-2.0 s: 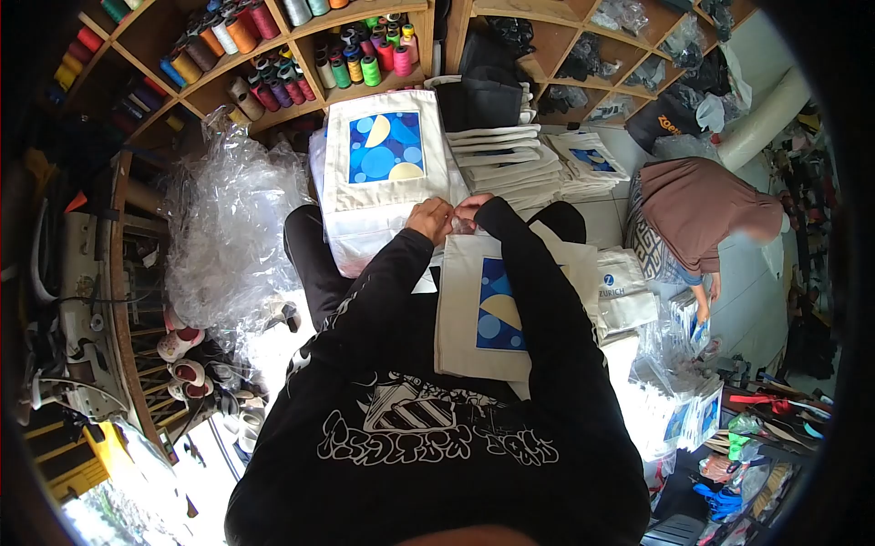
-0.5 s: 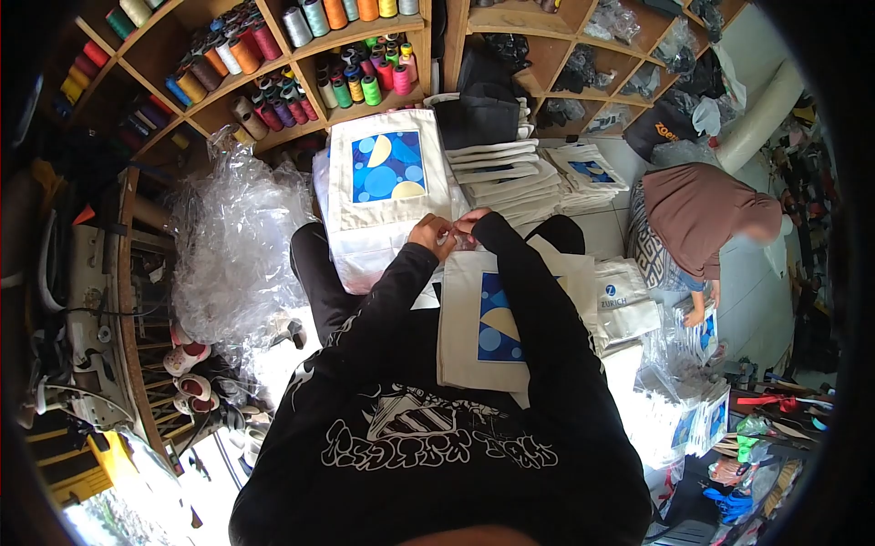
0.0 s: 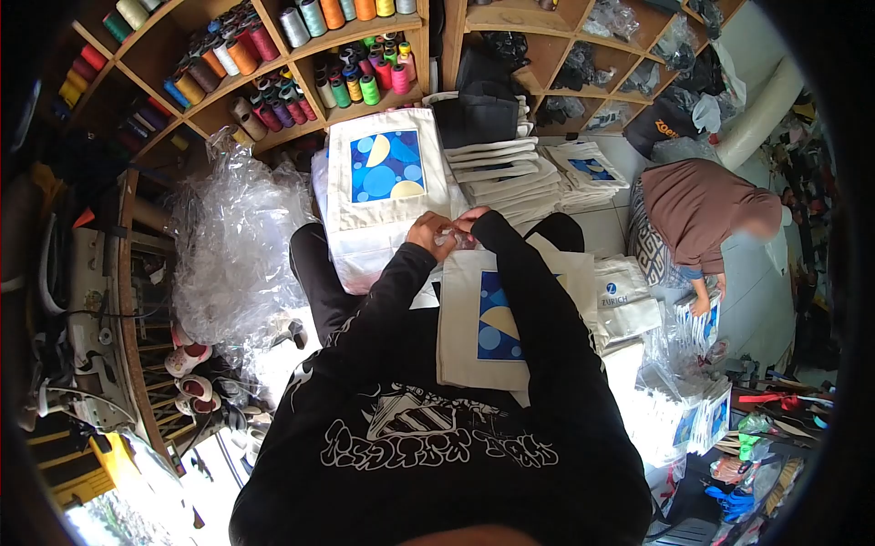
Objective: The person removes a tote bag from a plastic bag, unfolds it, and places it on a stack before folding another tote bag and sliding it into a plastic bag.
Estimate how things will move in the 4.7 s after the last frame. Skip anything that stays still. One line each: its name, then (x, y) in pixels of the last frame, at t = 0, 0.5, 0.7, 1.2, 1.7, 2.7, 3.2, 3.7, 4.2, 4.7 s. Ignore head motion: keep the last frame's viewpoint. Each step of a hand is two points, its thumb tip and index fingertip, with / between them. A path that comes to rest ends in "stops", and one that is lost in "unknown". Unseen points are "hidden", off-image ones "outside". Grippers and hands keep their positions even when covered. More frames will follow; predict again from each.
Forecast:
left hand: (452, 236)/(450, 228) (451, 238)/(450, 232) (450, 235)/(449, 230) (451, 237)/(449, 229) (450, 240)/(446, 233) (454, 239)/(449, 232) (446, 236)/(445, 229) (445, 236)/(444, 230) (427, 233)/(425, 227) (193, 346)/(191, 348)

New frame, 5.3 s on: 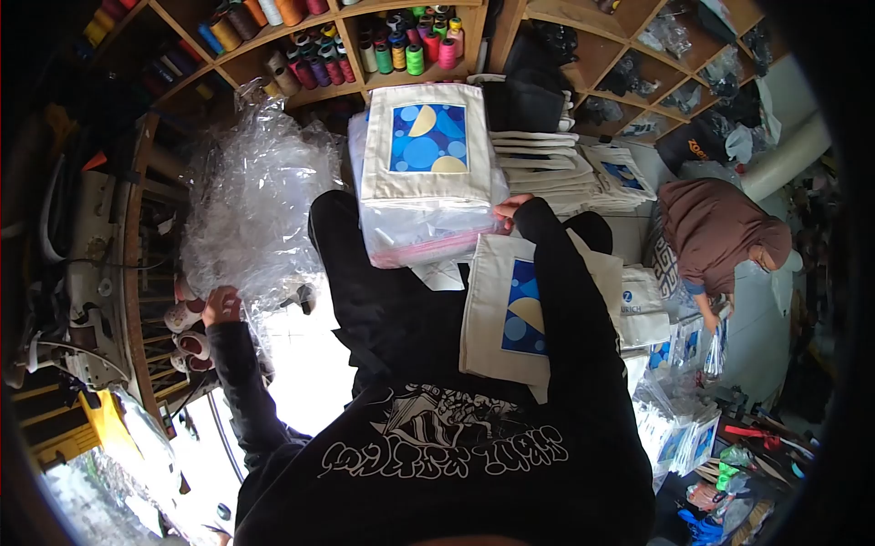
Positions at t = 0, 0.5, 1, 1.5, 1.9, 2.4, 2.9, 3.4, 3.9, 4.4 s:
left hand: (235, 299)/(230, 290) (367, 226)/(347, 216) (376, 229)/(356, 214) (368, 232)/(351, 212) (257, 269)/(242, 251) (176, 205)/(161, 180) (356, 218)/(358, 204) (358, 222)/(361, 209) stops

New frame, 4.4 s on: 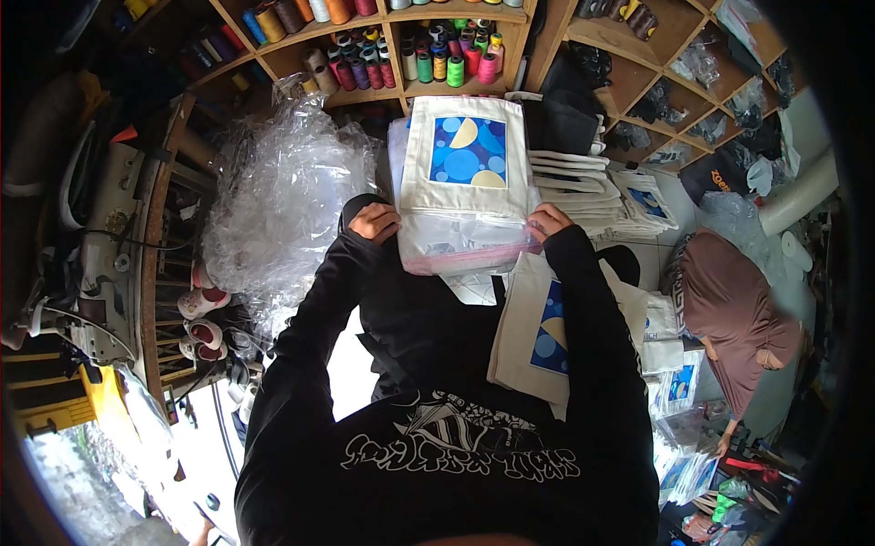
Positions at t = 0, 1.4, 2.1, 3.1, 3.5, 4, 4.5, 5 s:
left hand: (397, 227)/(397, 217) (398, 222)/(400, 214) (391, 212)/(391, 208) (388, 193)/(389, 196) (400, 228)/(397, 207) (406, 227)/(407, 216) (406, 225)/(409, 217) (400, 214)/(399, 209)
right hand: (532, 230)/(534, 221) (531, 233)/(533, 225) (531, 230)/(535, 226) (540, 211)/(542, 215) stops

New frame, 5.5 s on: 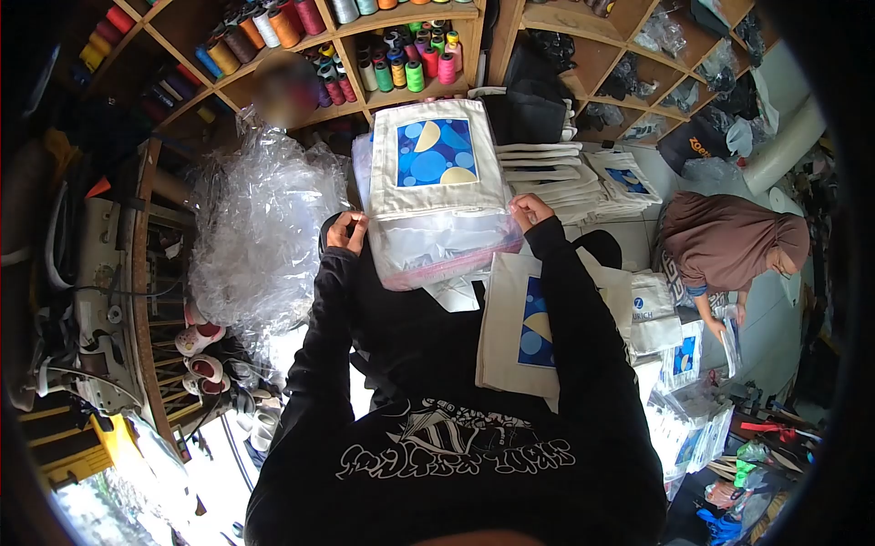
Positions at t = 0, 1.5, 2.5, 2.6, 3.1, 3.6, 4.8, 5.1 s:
cream tote bag with blue print in clear plastic sleeve: (436, 156) (426, 156) (426, 139) (427, 122) (523, 175) (584, 192) (643, 413) (623, 385)
left hand: (364, 219)/(363, 220) (355, 216)/(360, 220) (376, 174)/(369, 162) (382, 156)/(378, 141) (528, 242)/(516, 148) (444, 134)/(441, 107) (603, 270)/(601, 235) (581, 275)/(580, 245)
right hand: (513, 210)/(516, 211) (501, 196)/(500, 196) (482, 187)/(485, 183) (480, 190)/(480, 184) (518, 181)/(480, 174) (654, 214)/(607, 192) (644, 439)/(645, 439) (616, 404)/(629, 410)

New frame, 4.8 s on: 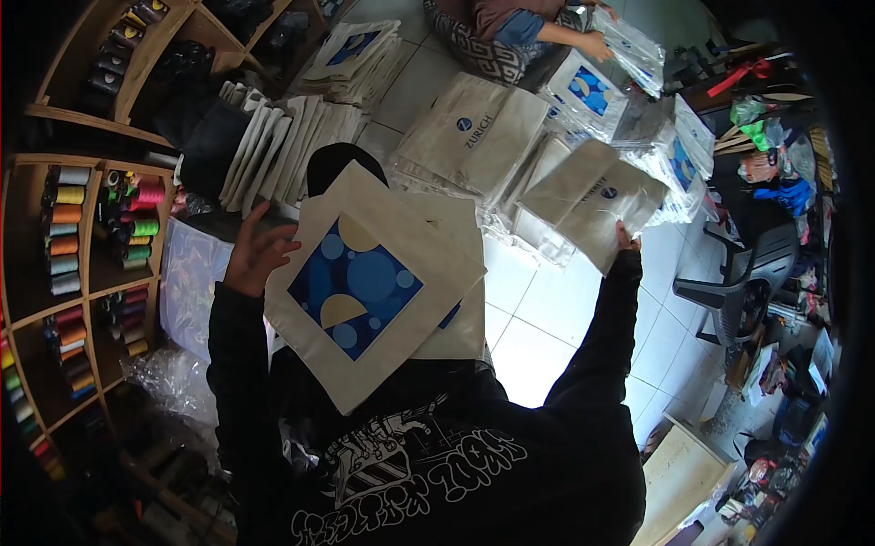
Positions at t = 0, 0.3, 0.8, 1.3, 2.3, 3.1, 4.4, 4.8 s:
cream tote bag with blue print in clear plastic sleeve: (591, 202) (549, 193) (546, 189) (548, 191) (538, 191) (502, 221) stops
empty clear plastic bag: hidden hidden hidden hidden hidden (195, 312) (193, 318) (162, 348)
left hand: (282, 244)/(266, 205) (287, 262)/(274, 229) (263, 288)/(252, 262) (240, 329)/(231, 310) (242, 349)/(236, 331) (255, 336)/(231, 326) (221, 318)/(217, 316) (146, 341)/(148, 337)
right hand: (618, 223)/(622, 218) (563, 213)/(582, 202) (526, 187)/(542, 171) (515, 186)/(530, 172) (531, 191)/(549, 178) (411, 261)/(415, 218) (292, 364)/(265, 333) (198, 361)/(180, 335)

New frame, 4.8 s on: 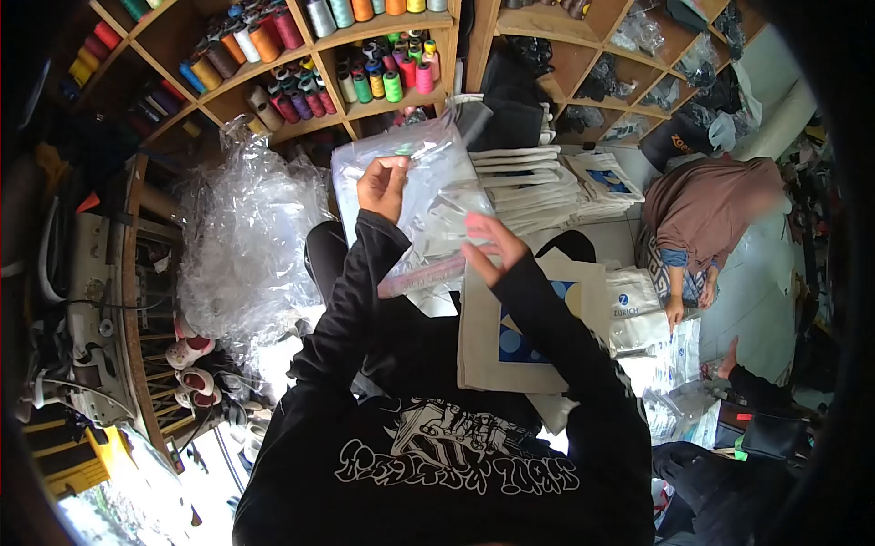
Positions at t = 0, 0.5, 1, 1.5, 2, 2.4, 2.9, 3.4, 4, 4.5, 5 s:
empty clear plastic bag: (424, 191) (413, 174) (377, 145) (412, 183) (410, 198) (413, 192) (414, 188) (413, 184) stops
left hand: (404, 163)/(405, 163) (404, 170)/(404, 175) (317, 160)/(369, 122) (341, 203)/(331, 187) (430, 249)/(422, 223) (417, 226)/(415, 218) (385, 187)/(384, 182) (393, 204)/(400, 190) (397, 205)/(405, 191) (394, 215)/(404, 202) (396, 200)/(392, 184)
right hand: (466, 248)/(472, 215) (429, 173)/(425, 172) (386, 203)/(385, 200) (424, 233)/(426, 234) (439, 237)/(439, 235) (447, 233)/(442, 229) (441, 243)/(434, 227) (412, 206)/(411, 191) (406, 206)/(402, 169) (409, 223)/(407, 166) (401, 227)/(386, 168)

